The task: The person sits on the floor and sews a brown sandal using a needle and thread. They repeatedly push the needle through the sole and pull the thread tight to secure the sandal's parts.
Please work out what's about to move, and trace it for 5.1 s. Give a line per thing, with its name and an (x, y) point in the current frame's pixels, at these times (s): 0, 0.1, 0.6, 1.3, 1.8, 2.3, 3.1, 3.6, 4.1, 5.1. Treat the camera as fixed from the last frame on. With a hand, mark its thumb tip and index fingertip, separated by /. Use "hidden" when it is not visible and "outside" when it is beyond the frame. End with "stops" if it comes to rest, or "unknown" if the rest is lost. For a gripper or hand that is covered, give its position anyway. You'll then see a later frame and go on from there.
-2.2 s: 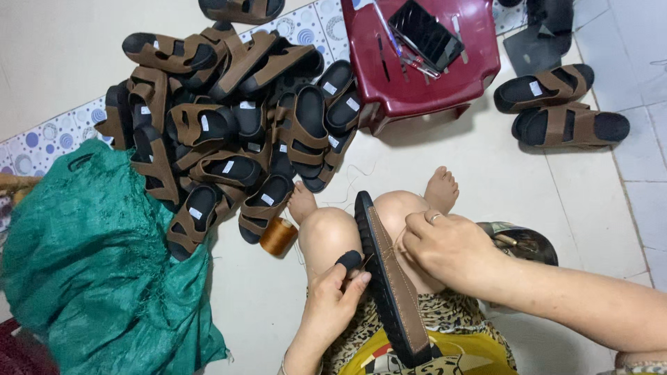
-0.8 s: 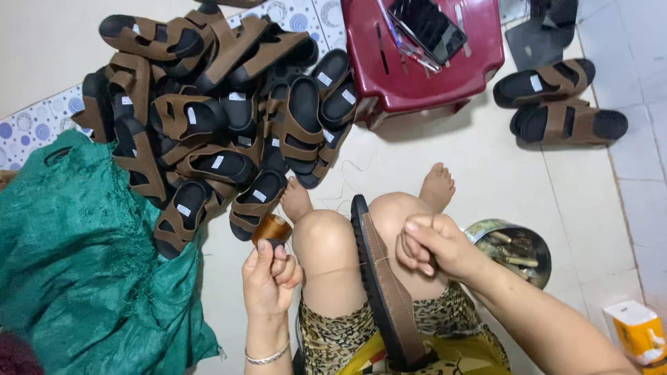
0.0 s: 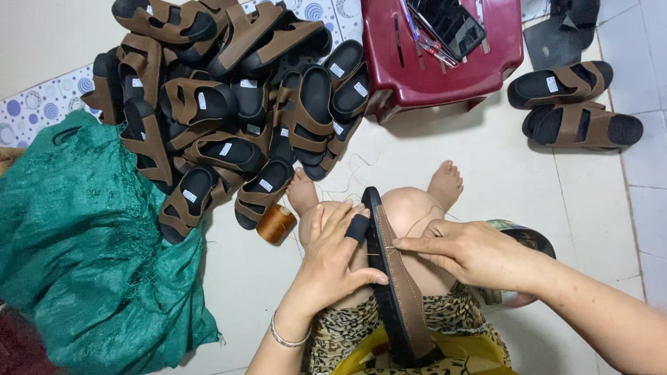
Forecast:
sewing awl needle: (409, 247) (408, 248) (402, 243) (405, 246) (464, 231) (406, 247) (431, 267) (441, 213) (407, 243) (387, 240)
strand of brown thread: (417, 222) (417, 222) (417, 222) (377, 257) (401, 238) (376, 245) (347, 232) (347, 243) (361, 246) (370, 245)
left hand: (387, 282)/(367, 217) (388, 281)/(367, 220) (391, 276)/(368, 214) (354, 250)/(357, 249) (358, 258)/(345, 230) (339, 262)/(338, 244) (298, 230)/(289, 212) (269, 208)/(282, 206) (375, 265)/(349, 207) (392, 270)/(368, 204)
right hand: (426, 258)/(396, 245) (426, 258)/(397, 247) (402, 245)/(399, 243) (404, 257)/(391, 229) (451, 246)/(430, 217) (433, 240)/(403, 226) (422, 272)/(422, 272) (417, 207)/(426, 246) (422, 249)/(398, 234) (386, 238)/(379, 223)

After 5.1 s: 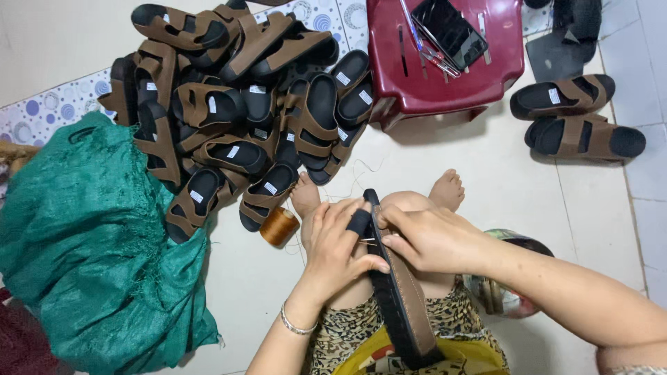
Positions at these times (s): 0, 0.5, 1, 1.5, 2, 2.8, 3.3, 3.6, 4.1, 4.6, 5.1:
brown sandal with black sole: (399, 279) (400, 278) (401, 281) (396, 285) (397, 302) (390, 293) (390, 293) (394, 294) (391, 291) (399, 292) (395, 299)
sewing awl needle: (386, 240) (396, 239) (444, 232) (409, 253) (613, 184) (424, 259) (462, 255) (415, 272) (406, 265) (420, 265) (487, 264)
strand of brown thread: (369, 244) (375, 247) (406, 236) (406, 243) (420, 257) (358, 253) (354, 256) (435, 240) (435, 240) (389, 277) (425, 249)
left hand: (390, 269)/(368, 204) (356, 245)/(352, 250) (390, 257)/(360, 230) (409, 288)/(381, 271) (403, 320)/(374, 270) (296, 171)/(308, 164) (270, 220)/(264, 207) (390, 295)/(378, 240) (389, 286)/(375, 246) (362, 294)/(372, 290) (351, 263)/(349, 245)
right hand: (385, 238)/(379, 224) (398, 250)/(393, 227) (421, 246)/(408, 247) (427, 252)/(412, 234) (599, 167)/(598, 161) (404, 260)/(402, 284) (460, 256)/(439, 244) (432, 287)/(403, 268) (408, 285)/(398, 257) (416, 277)/(413, 242) (481, 282)/(456, 242)

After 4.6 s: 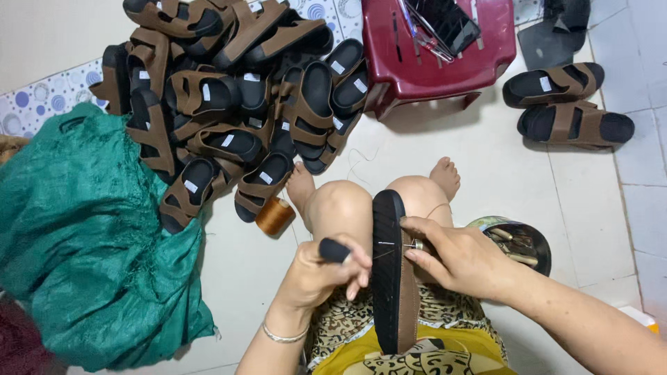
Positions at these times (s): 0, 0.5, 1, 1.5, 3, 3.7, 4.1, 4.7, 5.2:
sewing awl needle: (414, 245) (479, 241) (441, 265) (402, 252) (426, 244) (406, 243) (377, 237) (413, 244) (445, 253)
strand of brown thread: (384, 253) (419, 230) (406, 247) (395, 243) (343, 233) (410, 210) (410, 210) (388, 248) (366, 238)
left hand: (357, 269)/(367, 266) (346, 244)/(344, 227) (335, 244)/(324, 215) (363, 255)/(369, 242) (294, 211)/(285, 194) (382, 263)/(371, 205) (381, 262)/(366, 207) (381, 257)/(370, 260) (303, 231)/(289, 209)
right hand: (411, 257)/(406, 223) (474, 258)/(448, 222) (412, 276)/(409, 268) (417, 256)/(404, 238) (437, 254)/(404, 231) (430, 263)/(399, 240) (379, 239)/(378, 226) (429, 255)/(402, 234) (421, 271)/(422, 279)

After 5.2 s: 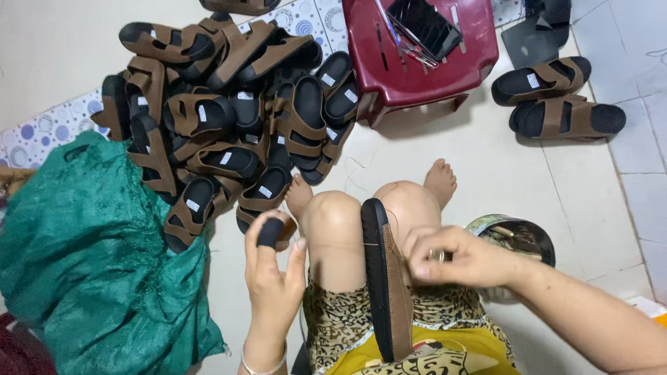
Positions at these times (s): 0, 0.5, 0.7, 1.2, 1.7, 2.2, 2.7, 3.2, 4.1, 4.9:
sewing awl needle: (438, 255) (399, 247) (418, 231) (422, 239) (428, 244) (403, 255) (480, 208) (436, 255) (418, 240) (410, 239)
strand of brown thread: (360, 244) (391, 233) (381, 243) (384, 244) (383, 243) (368, 245) (384, 228) (395, 249) (350, 245) (367, 240)
left hand: (298, 240)/(283, 219) (368, 262)/(360, 238) (347, 253)/(346, 240) (334, 249)/(334, 239) (327, 246)/(330, 238) (327, 247)/(327, 236) (325, 256)/(323, 273) (370, 266)/(346, 231) (317, 235)/(312, 220) (380, 260)/(367, 206)
right hand: (414, 274)/(416, 282) (395, 238)/(391, 229) (411, 221)/(412, 219) (414, 232)/(439, 233) (417, 229)/(443, 236) (426, 236)/(415, 234) (459, 197)/(455, 177) (412, 260)/(418, 272) (423, 257)/(395, 234) (421, 264)/(391, 235)

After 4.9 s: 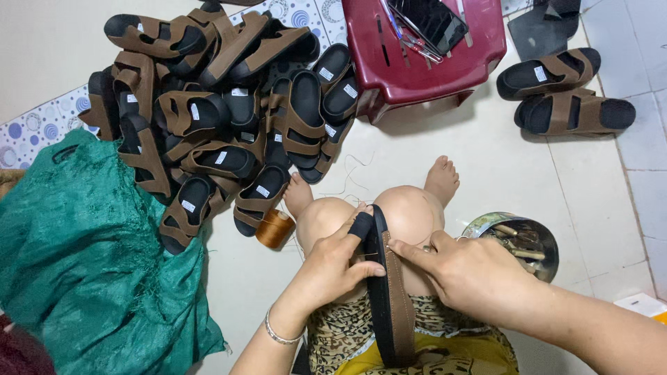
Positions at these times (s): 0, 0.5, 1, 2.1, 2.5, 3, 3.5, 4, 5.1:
sewing awl needle: (415, 248) (385, 246) (410, 250) (510, 256) (447, 276) (423, 266) (575, 159) (426, 264) (412, 246)
strand of brown thread: (372, 254) (372, 254) (388, 253) (394, 251) (391, 247) (375, 248) (347, 256) (400, 254) (374, 253)
left hand: (383, 272)/(369, 214) (382, 274)/(360, 221) (386, 268)/(374, 270) (312, 242)/(313, 230) (322, 251)/(321, 232) (316, 250)/(317, 239) (245, 261)/(243, 238) (383, 295)/(373, 240) (370, 264)/(366, 215)
right hand: (427, 274)/(394, 243) (388, 248)/(376, 224) (421, 262)/(402, 238) (450, 256)/(452, 272) (417, 246)/(419, 259) (424, 269)/(405, 247) (556, 151)/(556, 137) (414, 270)/(417, 273) (425, 264)/(394, 241)

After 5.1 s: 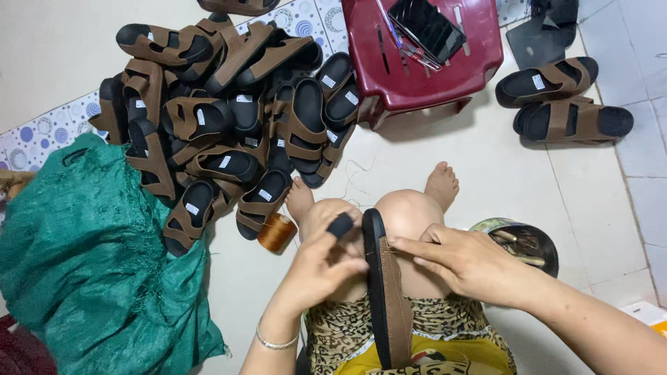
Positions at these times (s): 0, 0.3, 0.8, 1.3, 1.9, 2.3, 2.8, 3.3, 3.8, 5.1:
sewing awl needle: (409, 248) (404, 249) (401, 244) (389, 239) (457, 241) (452, 232) (458, 222) (446, 245) (453, 235) (481, 189)
strand of brown thread: (373, 255) (373, 255) (373, 255) (370, 248) (402, 247) (401, 244) (404, 245) (393, 245) (406, 240) (399, 244)
left hand: (367, 265)/(364, 217) (379, 270)/(368, 220) (387, 266)/(378, 215) (356, 257)/(349, 261) (356, 233)/(354, 223) (401, 266)/(403, 281) (402, 271)/(403, 282) (396, 299)/(384, 302) (370, 281)/(354, 306) (260, 200)/(244, 208)
right hand: (421, 265)/(391, 243) (420, 262)/(389, 245) (411, 252)/(394, 247) (391, 250)/(384, 222) (463, 243)/(430, 223) (425, 231)/(424, 246) (429, 223)/(423, 239) (419, 249)/(401, 251) (425, 234)/(418, 230) (471, 196)/(463, 159)

